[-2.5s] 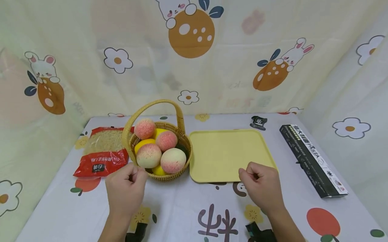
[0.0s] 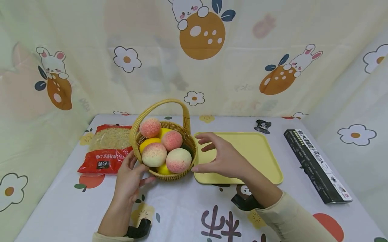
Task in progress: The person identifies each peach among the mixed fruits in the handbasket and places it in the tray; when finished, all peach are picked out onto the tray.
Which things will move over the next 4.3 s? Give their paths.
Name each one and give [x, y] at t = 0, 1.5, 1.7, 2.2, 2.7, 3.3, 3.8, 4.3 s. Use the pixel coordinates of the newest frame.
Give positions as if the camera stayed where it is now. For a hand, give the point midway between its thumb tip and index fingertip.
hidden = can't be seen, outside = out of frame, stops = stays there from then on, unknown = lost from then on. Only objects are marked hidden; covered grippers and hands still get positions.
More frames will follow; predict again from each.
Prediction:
cream and pink peach: [179, 161] [176, 160] [176, 160] [175, 160] [180, 162] [213, 154] [240, 140] [219, 134]
right hand: [200, 151] [176, 162] [176, 162] [176, 162] [179, 163] [211, 154] [236, 140] [218, 135]

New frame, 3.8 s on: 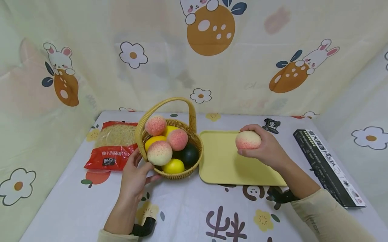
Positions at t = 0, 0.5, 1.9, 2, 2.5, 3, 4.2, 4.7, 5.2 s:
cream and pink peach: [248, 141] [225, 133] [216, 138] stops
right hand: [243, 140] [224, 134] [215, 139] [216, 139] [215, 139] [219, 136] [246, 149] [253, 157] [232, 147]

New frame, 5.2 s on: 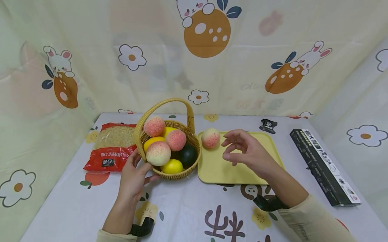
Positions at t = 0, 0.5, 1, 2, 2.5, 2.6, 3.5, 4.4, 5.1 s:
right hand: [229, 146] [208, 140] [193, 137] [178, 138] [177, 142] [177, 143] [176, 146] [179, 143] [182, 142]

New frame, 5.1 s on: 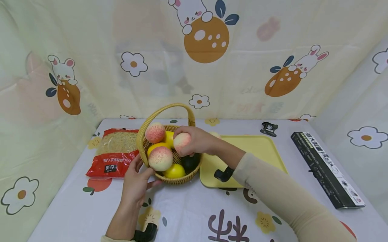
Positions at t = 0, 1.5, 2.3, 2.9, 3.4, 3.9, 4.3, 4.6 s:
small pink peach: [182, 143] [240, 141] [233, 142] [233, 143] [234, 144] [231, 141] stops
right hand: [184, 146] [239, 142] [234, 143] [234, 144] [235, 142] [245, 137] [257, 140] [265, 148]

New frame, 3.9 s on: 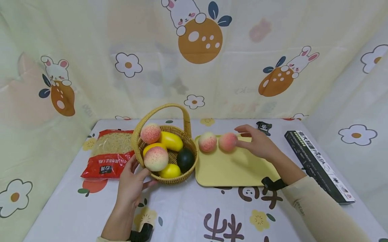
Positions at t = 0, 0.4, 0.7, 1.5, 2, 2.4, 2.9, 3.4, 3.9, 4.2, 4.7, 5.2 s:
large cream and pink peach: [156, 159] [156, 159] [156, 159] [156, 159] [156, 159] [156, 159] [156, 159] [154, 159] [152, 159] [153, 160] [156, 158] [173, 150]
right hand: [239, 136] [251, 139] [259, 147] [226, 148] [190, 151] [170, 153] [159, 158] [156, 163] [156, 164] [157, 164] [159, 163] [174, 154]

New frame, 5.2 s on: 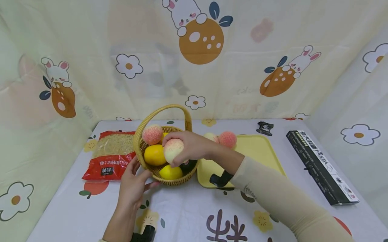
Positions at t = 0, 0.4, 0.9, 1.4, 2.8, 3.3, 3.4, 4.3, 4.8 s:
large cream and pink peach: [174, 151] [215, 149] [259, 158] [265, 140] [249, 142] [248, 144] [248, 145] [252, 146] [252, 146]
right hand: [175, 155] [213, 152] [254, 157] [259, 140] [248, 141] [247, 143] [247, 143] [262, 142] [265, 159]

